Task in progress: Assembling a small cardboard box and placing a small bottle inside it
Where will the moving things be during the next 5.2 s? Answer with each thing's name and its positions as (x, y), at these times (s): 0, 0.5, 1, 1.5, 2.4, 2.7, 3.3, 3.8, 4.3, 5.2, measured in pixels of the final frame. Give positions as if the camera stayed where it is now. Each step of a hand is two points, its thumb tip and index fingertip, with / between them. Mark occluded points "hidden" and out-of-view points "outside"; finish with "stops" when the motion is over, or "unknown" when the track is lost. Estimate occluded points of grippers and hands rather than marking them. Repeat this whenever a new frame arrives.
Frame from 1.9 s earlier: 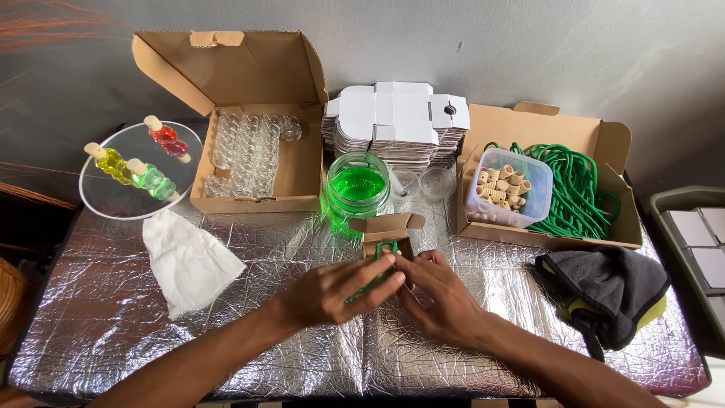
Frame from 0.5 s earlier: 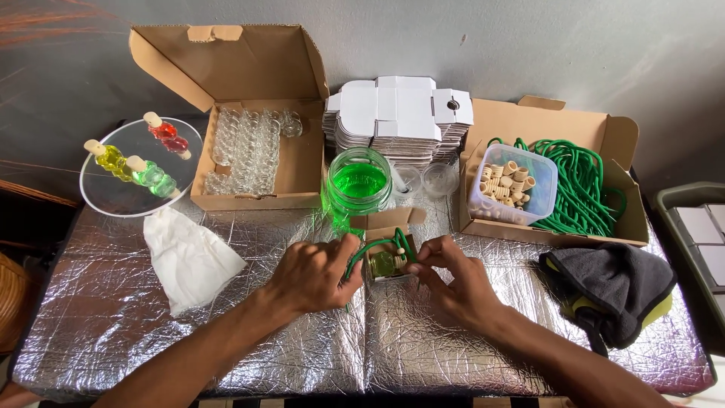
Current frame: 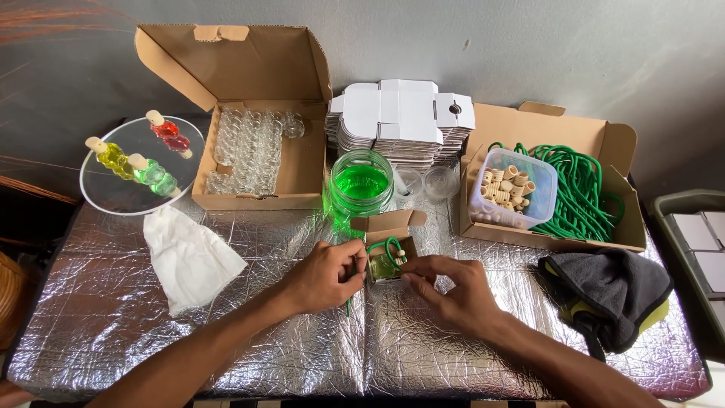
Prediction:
left hand: (362, 273)/(361, 277) (376, 278)/(388, 271) (384, 282)/(391, 269) (386, 301)/(401, 253) (378, 284)/(384, 266) (376, 284)/(380, 266) (381, 290)/(377, 262) (382, 285)/(382, 261) (383, 285)/(385, 261) (382, 284)/(384, 271)
right hand: (406, 281)/(401, 270) (399, 288)/(389, 279) (394, 297)/(390, 280) (413, 271)/(401, 264) (399, 288)/(388, 275) (395, 289)/(386, 263) (385, 297)/(388, 273) (419, 264)/(406, 260) (412, 272)/(390, 270) (415, 275)/(393, 278)

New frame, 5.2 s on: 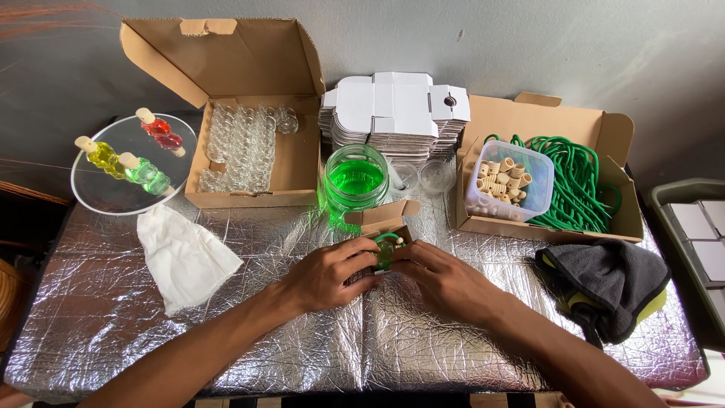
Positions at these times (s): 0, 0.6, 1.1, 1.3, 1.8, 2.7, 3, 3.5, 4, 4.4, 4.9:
left hand: (379, 279)/(381, 266) (378, 276)/(382, 265) (379, 278)/(386, 269) (378, 278)/(383, 271) (382, 280)/(380, 272) (382, 280)/(393, 253) (382, 279)/(397, 257) (381, 277)/(389, 259) stops
right hand: (412, 270)/(389, 273) (415, 260)/(395, 270) (420, 258)/(401, 264) (417, 259)/(397, 265) (413, 271)/(396, 271) (430, 262)/(416, 255) (420, 259)/(409, 251) (415, 261)/(407, 253) (413, 259)/(407, 249) (419, 259)/(408, 253) (416, 260)/(400, 254)

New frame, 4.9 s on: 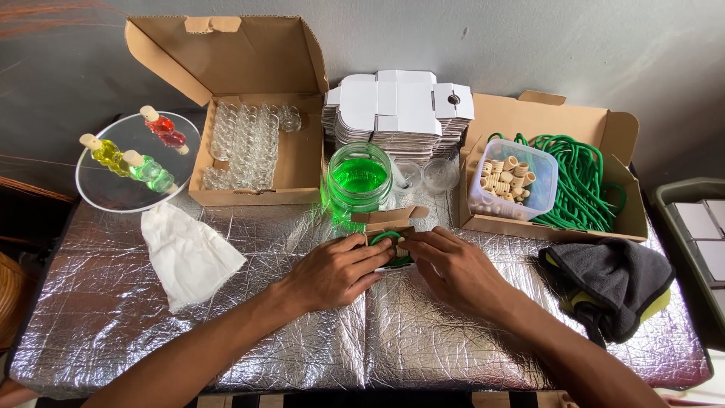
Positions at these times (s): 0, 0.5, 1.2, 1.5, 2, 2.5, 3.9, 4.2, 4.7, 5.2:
small white cardboard box with brown interior: (392, 243) (392, 243) (394, 243) (395, 243) (396, 244) (393, 244) (397, 251) (397, 253) (396, 253) (397, 259)
small glass bottle with wooden cap and green cord: (393, 249) (392, 250) (394, 249) (391, 250) (393, 251) (390, 250) (394, 257) (394, 257) (392, 258) (395, 264)
left hand: (379, 273)/(391, 257) (379, 273)/(389, 259) (378, 273)/(393, 254) (380, 277)/(372, 243) (387, 276)/(369, 243) (383, 272)/(367, 246) (381, 283)/(359, 226) (381, 281)/(369, 234) (383, 279)/(372, 241) (382, 286)/(371, 249)
right hand: (420, 258)/(403, 252) (445, 253)/(419, 250) (433, 256)/(407, 257) (454, 253)/(434, 246) (439, 262)/(414, 231) (423, 260)/(418, 234) (429, 257)/(440, 233) (430, 260)/(436, 215) (429, 265)/(420, 230) (424, 260)/(418, 249)

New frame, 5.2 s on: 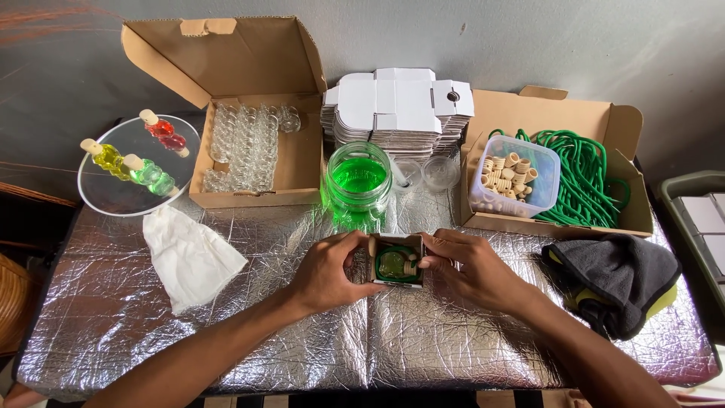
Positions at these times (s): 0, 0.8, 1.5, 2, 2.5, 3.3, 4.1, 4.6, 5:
left hand: (383, 286)/(372, 249) (388, 289)/(380, 240) (382, 280)/(381, 237) (384, 278)/(386, 240) (389, 279)/(390, 236) (387, 279)/(390, 237) (387, 282)/(390, 244) (383, 284)/(393, 248) (381, 296)/(384, 266)
right hand: (425, 260)/(419, 249) (414, 272)/(411, 247) (411, 275)/(402, 257) (409, 274)/(400, 256) (410, 274)/(401, 256) (406, 276)/(398, 253) (410, 273)/(401, 256) (408, 286)/(400, 258) (410, 301)/(399, 237)

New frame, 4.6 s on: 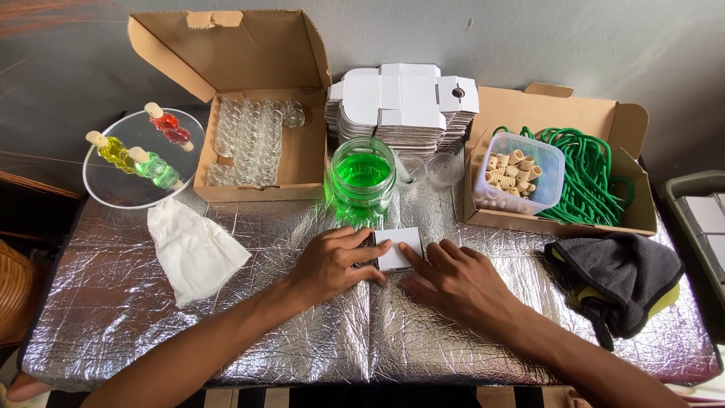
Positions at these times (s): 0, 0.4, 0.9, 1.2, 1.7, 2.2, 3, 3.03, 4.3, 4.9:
small white cardboard box with brown interior: (399, 249) (401, 259) (402, 270) (402, 276) (404, 295) (401, 264) stops
left hand: (386, 279)/(397, 244) (384, 291)/(387, 261) (392, 306)/(394, 224) (392, 313)/(393, 227) (388, 327)/(401, 255) (371, 265)/(386, 225) (395, 301)/(398, 244) (394, 299)/(398, 244) (383, 308)/(403, 264) (381, 297)/(380, 287)
right hand: (411, 282)/(404, 253) (413, 296)/(402, 233) (410, 307)/(405, 244) (396, 315)/(407, 251) (400, 340)/(408, 269) (400, 313)/(404, 234) (400, 297)/(405, 242) (400, 297)/(404, 241) (400, 303)/(399, 242) (406, 297)/(407, 276)

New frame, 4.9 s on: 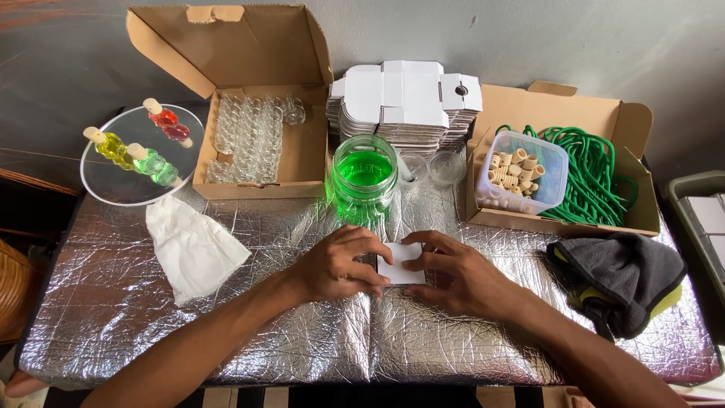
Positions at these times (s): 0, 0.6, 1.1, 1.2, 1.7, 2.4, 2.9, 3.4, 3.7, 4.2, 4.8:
small white cardboard box with brown interior: (401, 264) (401, 262) (402, 293) (404, 299) (402, 298) (406, 293) (547, 239) outside outside outside outside
left hand: (382, 295)/(381, 286) (379, 292)/(391, 259) (381, 298)/(384, 295) (382, 298)/(383, 296) (376, 285)/(382, 296) (367, 262)/(383, 260) (384, 268)/(391, 264) stops
right hand: (408, 296)/(408, 274) (417, 292)/(405, 238) (426, 325)/(399, 268) (426, 323)/(401, 275) (424, 277)/(404, 271) (407, 323)/(389, 267) (532, 275)/(556, 209) outside outside outside outside

